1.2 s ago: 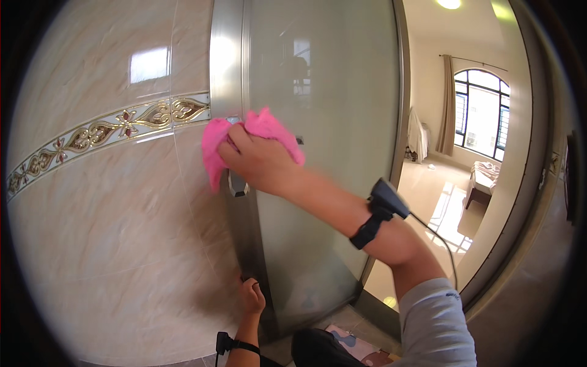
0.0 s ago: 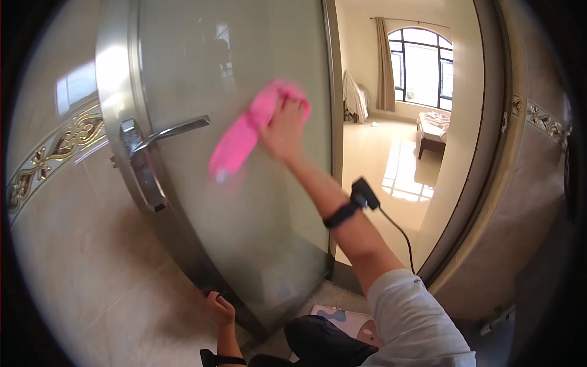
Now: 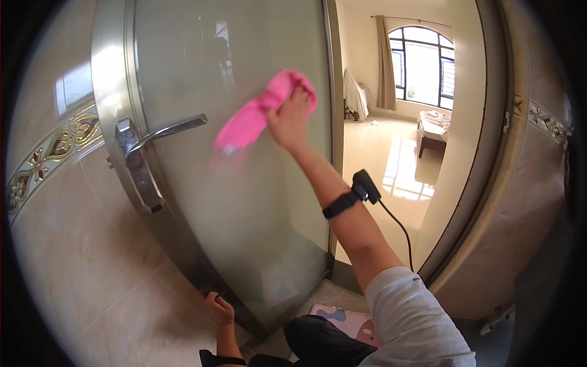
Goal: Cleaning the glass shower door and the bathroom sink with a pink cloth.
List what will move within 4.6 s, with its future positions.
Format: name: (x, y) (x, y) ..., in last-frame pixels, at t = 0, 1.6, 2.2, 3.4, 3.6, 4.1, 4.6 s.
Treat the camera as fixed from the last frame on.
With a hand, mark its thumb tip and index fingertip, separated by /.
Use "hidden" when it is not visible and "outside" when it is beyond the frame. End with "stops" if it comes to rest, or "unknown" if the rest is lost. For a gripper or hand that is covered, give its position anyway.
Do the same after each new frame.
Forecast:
pink cloth: (264, 110) (403, 363) hidden hidden hidden hidden hidden
small black and gold lighter: (217, 296) hidden (433, 304) hidden hidden hidden hidden
left hand: (216, 297)/(216, 294) outside (412, 320)/(415, 315) unknown
right hand: (262, 105)/(286, 86) (378, 363)/(395, 353) unknown

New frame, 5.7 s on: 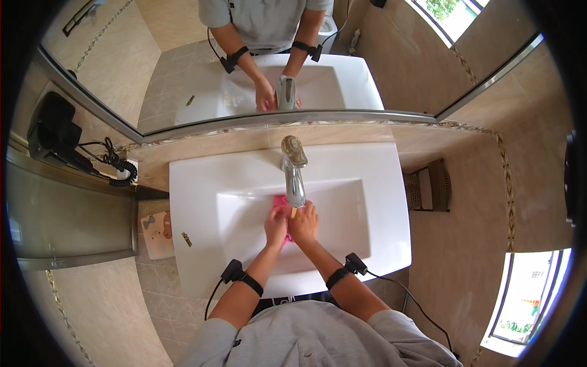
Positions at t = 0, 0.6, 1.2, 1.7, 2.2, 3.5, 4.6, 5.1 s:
pink cloth: (283, 213) (293, 211) (264, 231) (265, 228) (290, 222) (305, 216) (286, 205) (276, 209)
left hand: (286, 211)/(287, 209) (268, 208)/(282, 212) (250, 206)/(259, 213) (261, 216)/(260, 214) (271, 199)/(283, 201) (275, 212)/(273, 204) (273, 203)/(272, 198) (265, 201)/(278, 204)
right hand: (287, 208)/(292, 210) (269, 219)/(273, 222) (260, 210)/(264, 218) (273, 207)/(274, 215) (276, 206)/(274, 214) (273, 201)/(278, 200) (281, 204)/(282, 201) (256, 214)/(264, 215)

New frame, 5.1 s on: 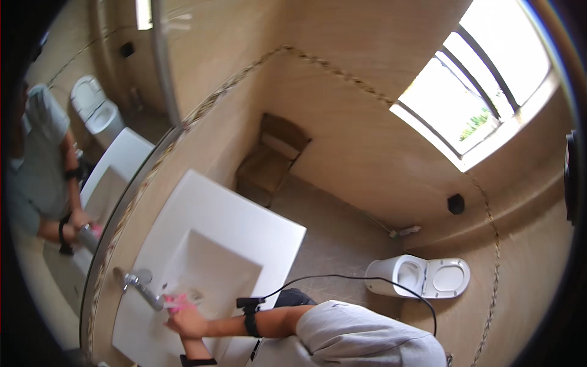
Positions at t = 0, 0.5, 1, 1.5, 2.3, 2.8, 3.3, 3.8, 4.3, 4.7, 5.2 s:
pink cloth: (178, 304) (179, 300) (200, 309) (194, 283) (180, 304) (192, 303) (190, 301) (186, 309) (202, 304) stops
left hand: (171, 304)/(181, 296) (171, 308)/(176, 300) (178, 299)/(185, 292) (176, 297)/(180, 299) (174, 305)/(180, 299) (204, 300)/(184, 290) (196, 303)/(187, 298) (192, 314)/(187, 307) (206, 316)/(198, 308) (208, 315)/(190, 304) (195, 299)/(205, 301)
right hand: (167, 324)/(174, 318) (170, 310)/(176, 309) (174, 293)/(183, 293) (190, 260)/(190, 259) (173, 325)/(183, 324) (177, 297)/(179, 302) (145, 277)/(142, 269) (188, 280)/(196, 281) (197, 279)/(197, 287) (203, 267)/(204, 281) (193, 272)/(200, 286)

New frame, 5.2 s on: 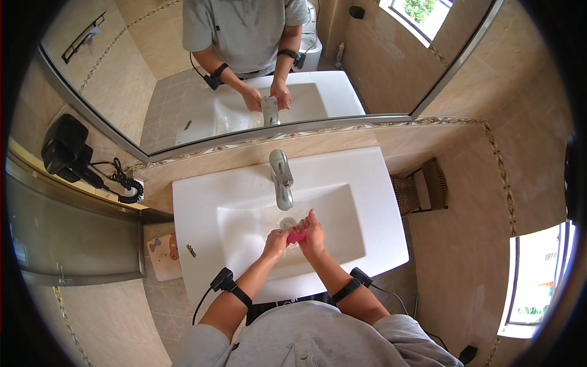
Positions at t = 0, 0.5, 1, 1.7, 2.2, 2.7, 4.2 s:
pink cloth: (295, 236) (288, 238) (284, 240) (283, 256) (285, 238) (285, 246) (169, 356)
left hand: (288, 228)/(292, 236) (279, 229)/(282, 224) (282, 230)/(279, 234) (283, 246)/(287, 239) (278, 241)/(277, 241) (280, 241)/(280, 239) outside
right hand: (315, 211)/(309, 225) (291, 238)/(283, 241) (287, 248)/(291, 243) (283, 267)/(285, 272) (291, 247)/(291, 240) (289, 252)/(294, 240) (167, 336)/(166, 335)

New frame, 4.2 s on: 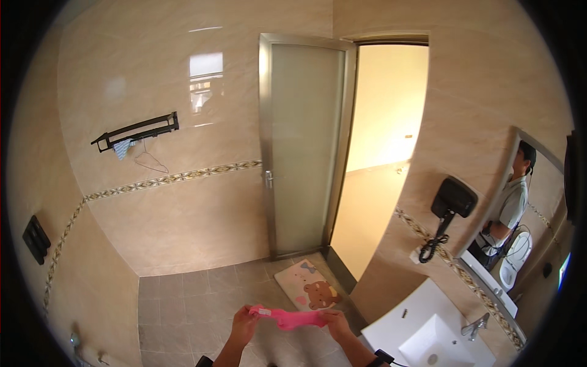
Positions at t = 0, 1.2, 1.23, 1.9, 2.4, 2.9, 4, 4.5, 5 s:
pink cloth: (291, 318) (265, 228) (267, 229) (301, 147) (276, 104) (312, 106) (337, 146) (332, 159) (332, 172)
left hand: (258, 314)/(256, 308) (264, 218)/(268, 214) (272, 218)/(273, 213) (257, 154)/(253, 150) (249, 143)/(247, 144) (221, 165)/(229, 160) (235, 142)/(232, 144) (204, 142)/(206, 144) (227, 123)/(219, 124)
right hand: (319, 315)/(316, 314) (266, 233)/(260, 234) (267, 232)/(262, 231) (293, 146)/(294, 147) (271, 106)/(270, 98) (302, 113)/(303, 105) (334, 139)/(337, 138) (329, 152)/(335, 153) (330, 169)/(333, 170)

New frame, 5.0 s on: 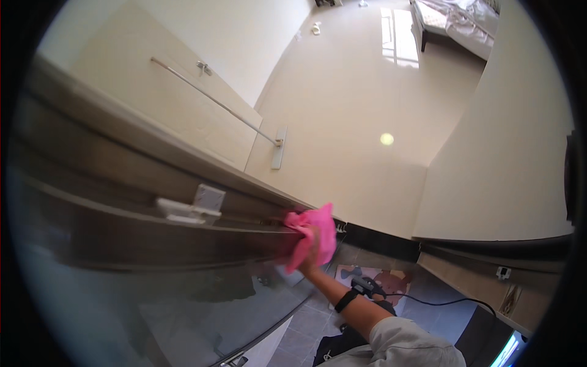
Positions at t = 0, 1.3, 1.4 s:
left hand: outside (288, 362)/(289, 365) (286, 362)/(287, 365)
right hand: (300, 236)/(304, 224) (310, 235)/(313, 223) (290, 243)/(295, 228)

